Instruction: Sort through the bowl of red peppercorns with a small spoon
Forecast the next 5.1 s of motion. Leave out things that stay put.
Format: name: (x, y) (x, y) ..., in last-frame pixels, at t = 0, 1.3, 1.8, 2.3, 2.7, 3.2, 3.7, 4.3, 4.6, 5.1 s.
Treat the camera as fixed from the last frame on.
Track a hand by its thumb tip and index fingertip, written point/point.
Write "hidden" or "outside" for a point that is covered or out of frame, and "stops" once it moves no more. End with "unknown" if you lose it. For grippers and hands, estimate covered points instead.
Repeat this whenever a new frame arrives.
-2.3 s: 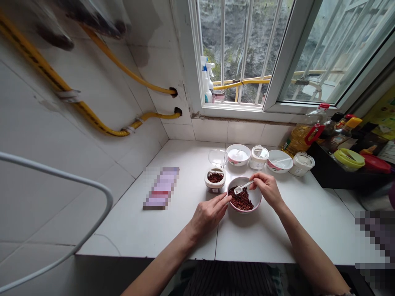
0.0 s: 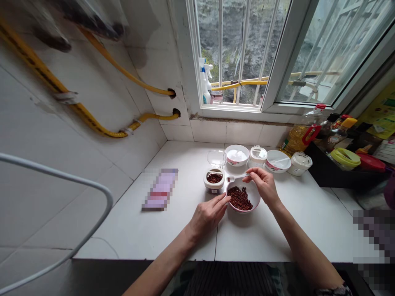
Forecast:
small white plastic spoon: (237, 178) (242, 187) (243, 186) (242, 186) (243, 185) (225, 176) (243, 184) stops
right hand: (249, 172)/(246, 174) (251, 180)/(247, 183) (252, 179)/(249, 181) (252, 179)/(248, 182) (252, 178)/(249, 180) (236, 177)/(231, 178) (251, 179)/(246, 181) stops

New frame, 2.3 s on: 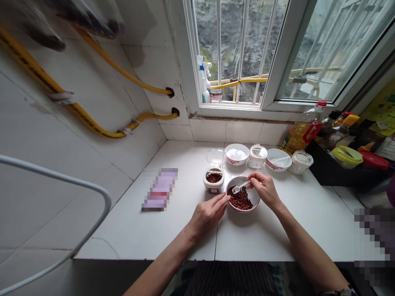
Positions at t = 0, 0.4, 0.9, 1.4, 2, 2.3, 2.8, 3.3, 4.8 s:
small white plastic spoon: (242, 186) (243, 185) (224, 176) (243, 183) (243, 183) (243, 184) (243, 184) (244, 184) (240, 189)
right hand: (252, 178)/(248, 181) (251, 178)/(249, 180) (236, 176)/(230, 177) (250, 178)/(246, 181) (252, 176)/(249, 178) (252, 178)/(249, 179) (252, 177)/(249, 179) (252, 177)/(249, 179) (248, 183)/(244, 186)

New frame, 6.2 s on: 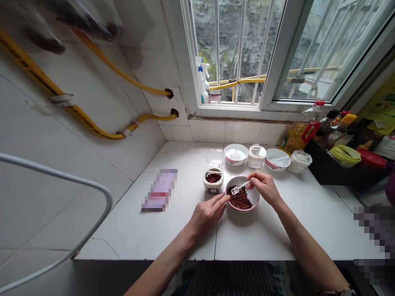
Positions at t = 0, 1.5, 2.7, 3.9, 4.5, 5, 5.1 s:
small white plastic spoon: (241, 187) (241, 185) (242, 186) (243, 186) (243, 187) (223, 173) (221, 177)
right hand: (250, 179)/(247, 181) (251, 178)/(247, 180) (251, 180)/(247, 182) (252, 179)/(248, 181) (252, 180)/(248, 182) (234, 175)/(229, 174) (231, 180)/(224, 180)

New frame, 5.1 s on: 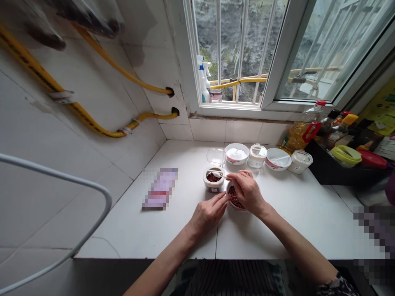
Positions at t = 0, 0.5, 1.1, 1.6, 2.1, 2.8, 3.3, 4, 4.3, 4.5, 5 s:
small white plastic spoon: (222, 176) (239, 189) (242, 187) (241, 188) (231, 172) (239, 188) (240, 186) (236, 174) (224, 176) (233, 172) (239, 188)
right hand: (233, 179)/(225, 179) (248, 182)/(243, 186) (252, 180)/(247, 183) (251, 181)/(247, 183) (243, 173)/(238, 172) (247, 182)/(242, 185) (251, 179)/(246, 181) (247, 171)/(243, 172) (236, 178)/(228, 180) (246, 174)/(240, 173) (248, 181)/(242, 185)

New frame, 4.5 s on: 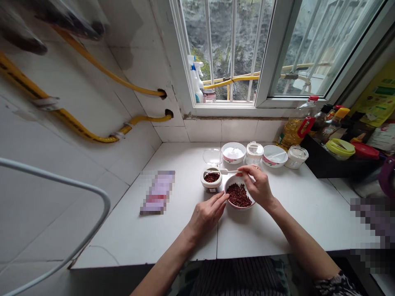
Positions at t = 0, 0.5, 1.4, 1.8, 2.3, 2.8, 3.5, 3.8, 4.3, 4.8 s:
small white plastic spoon: (230, 171) (237, 187) (238, 186) (234, 173) (227, 172) (236, 188) (239, 186) (239, 186) (240, 185) (237, 187)
right hand: (243, 172)/(237, 172) (245, 179)/(240, 183) (248, 178)/(244, 180) (246, 168)/(243, 170) (241, 172)/(235, 173) (244, 180)/(240, 184) (247, 178)/(244, 183) (248, 178)/(244, 182) (249, 178)/(244, 180) (245, 179)/(241, 184)

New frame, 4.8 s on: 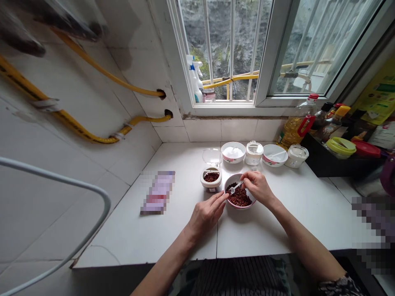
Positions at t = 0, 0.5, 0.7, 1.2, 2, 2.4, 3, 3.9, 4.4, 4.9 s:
small white plastic spoon: (236, 187) (238, 185) (238, 185) (237, 186) (235, 176) (221, 173) (238, 190) (234, 176) (228, 171) (239, 191)
right hand: (245, 179)/(241, 183) (247, 177)/(243, 181) (248, 178)/(243, 180) (246, 178)/(242, 183) (244, 169)/(242, 171) (233, 175)/(225, 177) (246, 181)/(242, 186) (244, 171)/(242, 172) (240, 172)/(234, 172) (245, 182)/(241, 188)

